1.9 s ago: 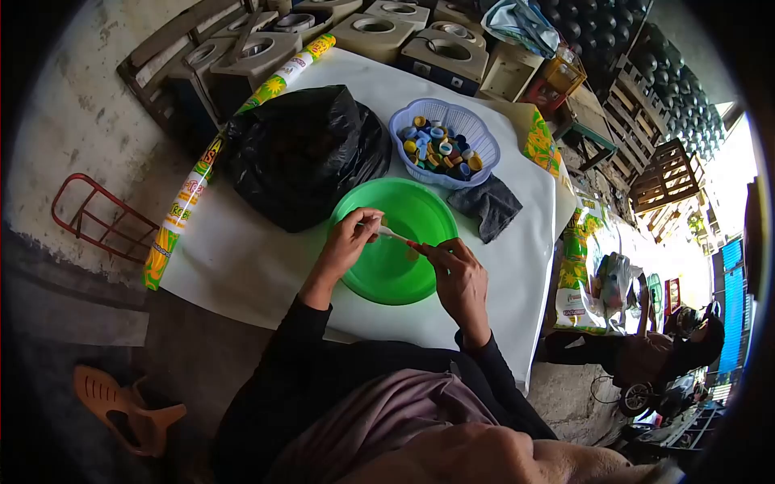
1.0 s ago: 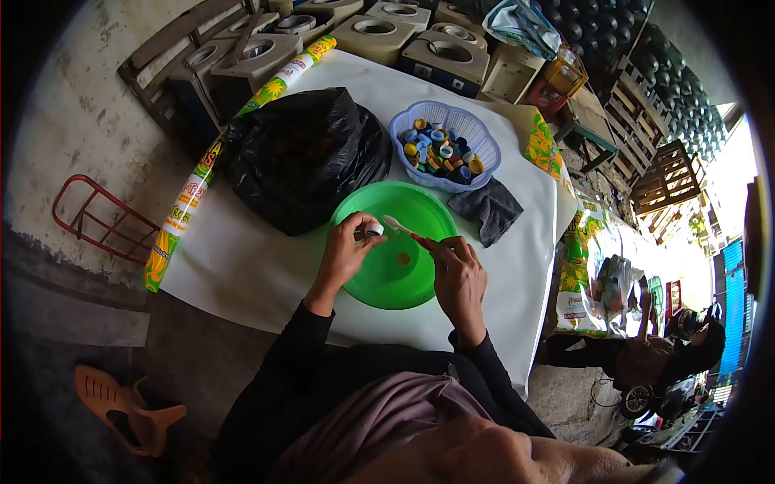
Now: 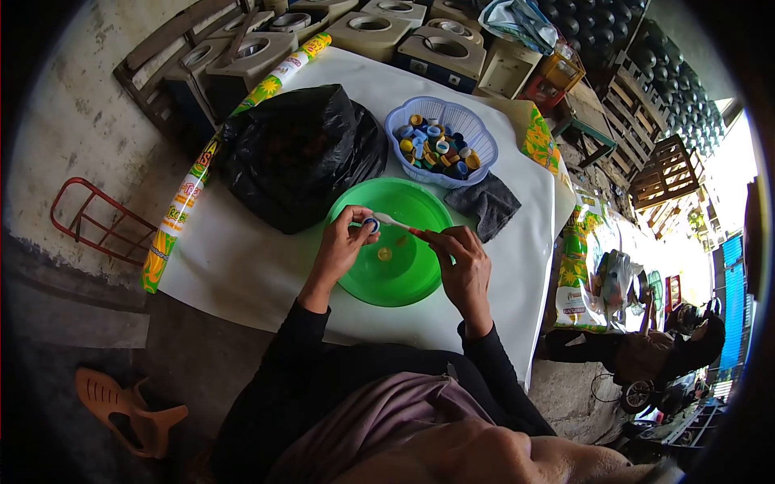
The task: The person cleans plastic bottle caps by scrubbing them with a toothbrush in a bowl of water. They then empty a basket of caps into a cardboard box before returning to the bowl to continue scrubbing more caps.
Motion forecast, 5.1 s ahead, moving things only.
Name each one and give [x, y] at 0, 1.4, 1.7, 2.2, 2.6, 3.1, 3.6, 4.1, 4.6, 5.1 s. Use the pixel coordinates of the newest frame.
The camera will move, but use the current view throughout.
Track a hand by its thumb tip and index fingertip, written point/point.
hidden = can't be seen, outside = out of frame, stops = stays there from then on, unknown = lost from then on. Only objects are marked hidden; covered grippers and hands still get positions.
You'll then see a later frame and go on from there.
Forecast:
red and white toothbrush: [409, 230] [405, 250] [405, 236] [418, 240] [406, 235] [415, 228] [415, 234] [425, 234] [439, 259] [442, 246]
white and blue bottle cap: [371, 225] [370, 219] [372, 225] [368, 217] [374, 226] [369, 223] [370, 227] [371, 226] [444, 149] hidden
left hand: [370, 225]/[371, 215] [366, 212]/[371, 208] [368, 214]/[376, 212] [369, 216]/[371, 209] [373, 218]/[379, 218] [373, 229]/[371, 215] [373, 237]/[369, 220] [379, 232]/[375, 216] [446, 161]/[447, 149] [388, 240]/[393, 229]
right hand: [434, 244]/[430, 233] [435, 253]/[415, 244] [429, 248]/[422, 240] [435, 250]/[423, 239] [430, 257]/[417, 242] [437, 247]/[425, 233] [438, 249]/[422, 235] [449, 252]/[443, 240] [460, 276]/[458, 266] [463, 264]/[459, 252]

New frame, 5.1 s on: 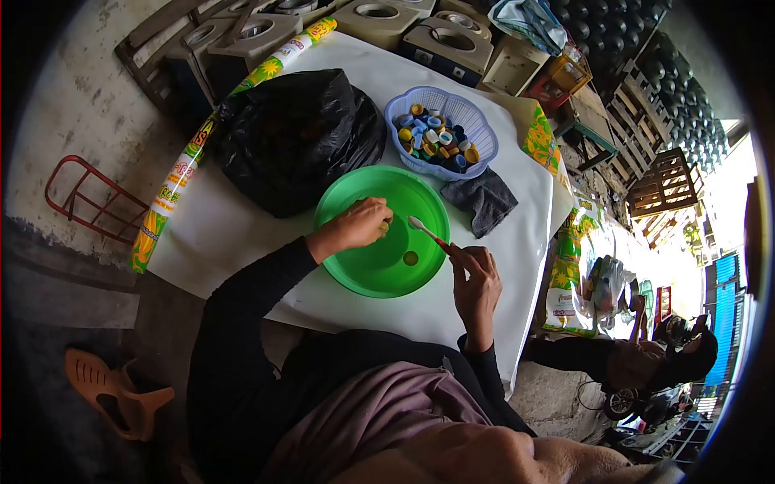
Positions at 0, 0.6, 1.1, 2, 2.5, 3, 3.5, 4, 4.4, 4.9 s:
red and white toothbrush: [436, 240] [408, 230] [400, 227] [401, 232] [404, 219] [405, 219] [405, 232] stops
yellow bottle cap: [386, 221] [355, 219] [347, 223] [350, 226] [336, 229] [345, 224] [342, 219] [358, 219] [360, 222] [357, 217]
left hand: [382, 230]/[387, 218] [363, 227]/[364, 210] [363, 221]/[361, 207] [366, 225]/[367, 211] [363, 224]/[364, 214] [365, 223]/[364, 209] [364, 215]/[362, 204] [362, 203]/[375, 213] [366, 206]/[379, 215] [361, 207]/[370, 207]
right hand: [456, 259]/[453, 246] [427, 251]/[420, 235] [421, 249]/[414, 233] [422, 242]/[414, 231] [423, 238]/[415, 228] [425, 237]/[415, 226] [426, 242]/[414, 232] [425, 253]/[416, 241] [429, 253]/[422, 238] [428, 248]/[420, 236]

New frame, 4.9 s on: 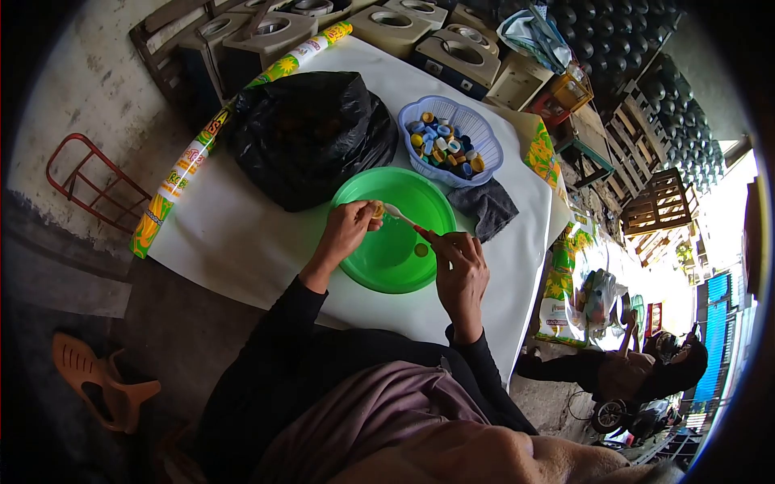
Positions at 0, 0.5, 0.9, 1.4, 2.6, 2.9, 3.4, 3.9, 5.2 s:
red and white toothbrush: [415, 226] [414, 235] [418, 240] [463, 244] [436, 227] [419, 229] [420, 233] [424, 228] [426, 223]
yellow bottle cap: [378, 209] [383, 220] [384, 223] [422, 193] hidden hidden hidden hidden hidden
light blue bottle cap: [393, 215] [393, 215] [393, 215] hidden [427, 229] [428, 238] [417, 231] [435, 229] [398, 212]
left hand: [374, 205]/[382, 206] [380, 208]/[387, 215] [390, 230]/[391, 215] [425, 201]/[426, 182] [380, 222]/[380, 217] [379, 217]/[381, 209] [382, 221]/[379, 211] [380, 206]/[388, 209] [368, 197]/[376, 199]
right hand: [439, 246]/[432, 234] [438, 255]/[430, 241] [436, 258]/[430, 248] [479, 263]/[478, 253] [453, 242]/[443, 228] [442, 245]/[436, 234] [437, 242]/[426, 233] [442, 249]/[436, 234] [443, 240]/[431, 227]

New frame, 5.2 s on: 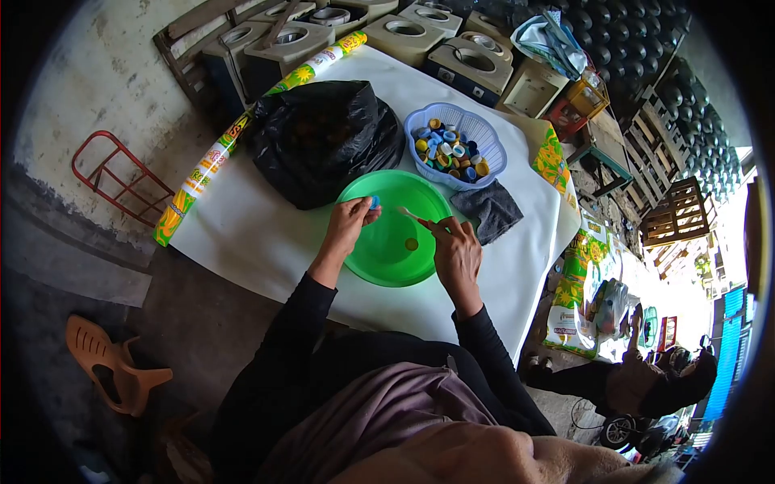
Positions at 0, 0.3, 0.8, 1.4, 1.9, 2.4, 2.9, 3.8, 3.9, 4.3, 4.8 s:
red and white toothbrush: [421, 221] [403, 222] [421, 236] [451, 231] [461, 241] [426, 239] [411, 236] [406, 232] [406, 232] [409, 227] [413, 229]
light blue bottle cap: [373, 203] [379, 204] [376, 225] [441, 167] hidden hidden hidden hidden hidden hidden hidden
gold bottle cap: [412, 243] [412, 243] [412, 243] [412, 243] [411, 238] [385, 223] [386, 220] [379, 214] [379, 212] [384, 212] [375, 210]
left hand: [370, 197]/[378, 199] [372, 198]/[381, 200] [377, 231]/[377, 220] [442, 174]/[446, 162] [398, 250]/[408, 240] [393, 233]/[387, 227] [385, 231]/[385, 215] [379, 208]/[385, 202] [376, 201]/[384, 200] [376, 201]/[388, 210] [381, 211]/[375, 207]
right hand: [437, 238]/[426, 226] [422, 239]/[413, 228] [440, 250]/[430, 239] [466, 251]/[464, 241] [473, 261]/[473, 251] [447, 252]/[436, 241] [434, 253]/[422, 241] [430, 243]/[415, 233] [426, 245]/[416, 235] [429, 245]/[421, 232] [434, 243]/[424, 233]

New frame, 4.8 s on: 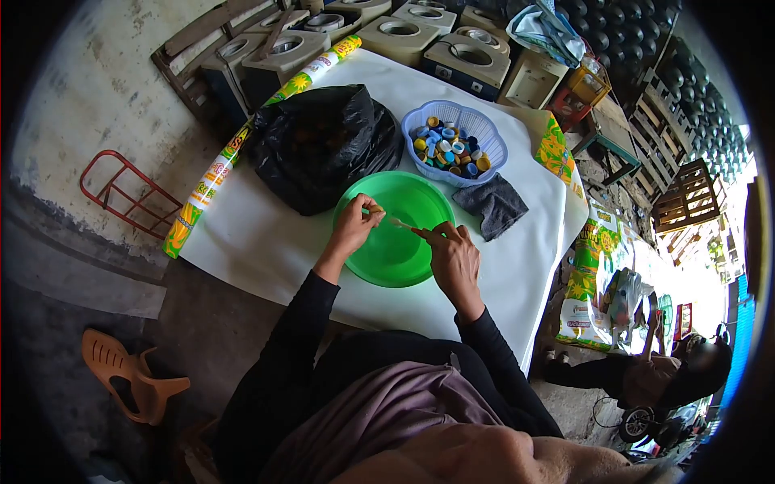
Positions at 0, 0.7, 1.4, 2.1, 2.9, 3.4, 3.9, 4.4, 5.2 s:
red and white toothbrush: [413, 229] [409, 214] [404, 218] [409, 213] [412, 208] [406, 202] [413, 227] [419, 202] [415, 218]
left hand: [382, 212]/[375, 208] [382, 217]/[380, 205] [381, 218]/[377, 210] [380, 218]/[377, 208] [377, 216]/[379, 204] [374, 202]/[377, 198] [371, 200]/[373, 196] [376, 207]/[376, 201] [377, 207]/[378, 197]
right hand: [434, 241]/[424, 232] [429, 231]/[417, 221] [425, 233]/[415, 224] [428, 228]/[419, 217] [431, 214]/[426, 210] [424, 212]/[424, 204] [424, 222]/[421, 221] [433, 207]/[430, 203] [425, 217]/[424, 212]

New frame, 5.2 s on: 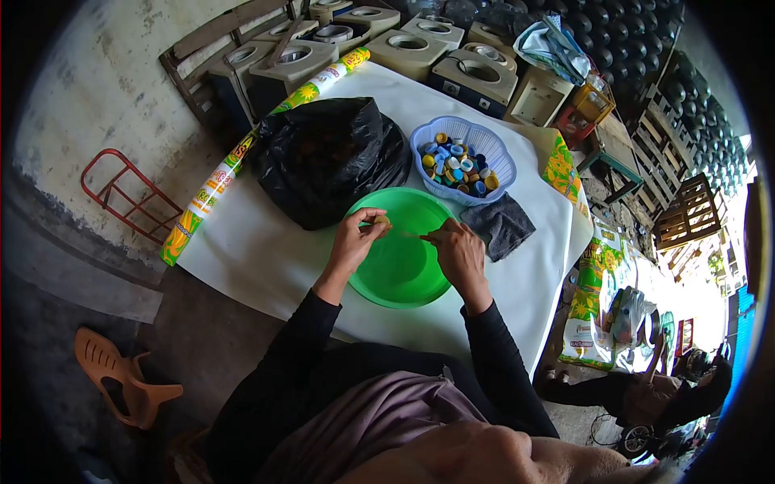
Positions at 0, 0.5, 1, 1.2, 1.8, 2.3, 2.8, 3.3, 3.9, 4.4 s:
red and white toothbrush: [423, 237] [425, 225] [425, 223] [421, 233] [421, 226] [453, 244] [451, 249] [441, 248] stops
gold bottle cap: [381, 224] [378, 223] [382, 224] [382, 221] [383, 222] [400, 220] hidden hidden hidden hidden
left hand: [384, 224]/[385, 214] [383, 225]/[383, 214] [386, 223]/[382, 214] [386, 226]/[382, 213] [383, 218]/[387, 216] [402, 225]/[404, 214] [469, 172]/[473, 152] [336, 157]/[338, 146] [363, 153]/[367, 142] [367, 155]/[371, 144]
right hand: [433, 236]/[432, 231] [440, 231]/[432, 225] [435, 230]/[434, 224] [432, 236]/[430, 233] [434, 235]/[433, 230] [467, 248]/[466, 242] [468, 254]/[467, 249] [459, 252]/[458, 247] stops

